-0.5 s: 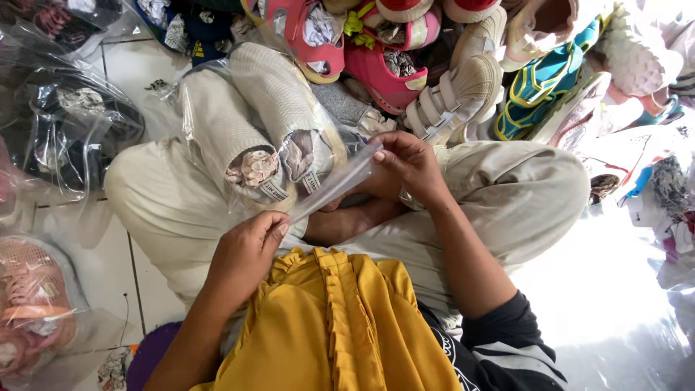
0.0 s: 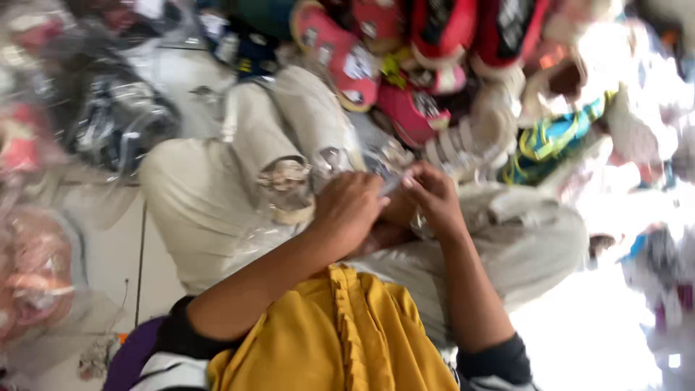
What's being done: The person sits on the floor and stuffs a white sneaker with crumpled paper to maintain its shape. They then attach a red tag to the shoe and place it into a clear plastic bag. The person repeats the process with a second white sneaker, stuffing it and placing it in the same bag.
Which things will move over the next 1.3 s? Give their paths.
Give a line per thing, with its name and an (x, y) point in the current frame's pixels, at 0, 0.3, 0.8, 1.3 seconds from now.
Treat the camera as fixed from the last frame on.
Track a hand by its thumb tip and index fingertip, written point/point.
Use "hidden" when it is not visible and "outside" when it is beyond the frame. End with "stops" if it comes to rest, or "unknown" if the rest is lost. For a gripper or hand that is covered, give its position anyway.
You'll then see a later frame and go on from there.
left hand: (387, 202)/(377, 186) (382, 191)/(376, 193) (378, 199)/(372, 201) (379, 201)/(369, 203)
right hand: (402, 179)/(405, 177) (403, 180)/(405, 181) (400, 184)/(402, 185) (392, 193)/(394, 189)

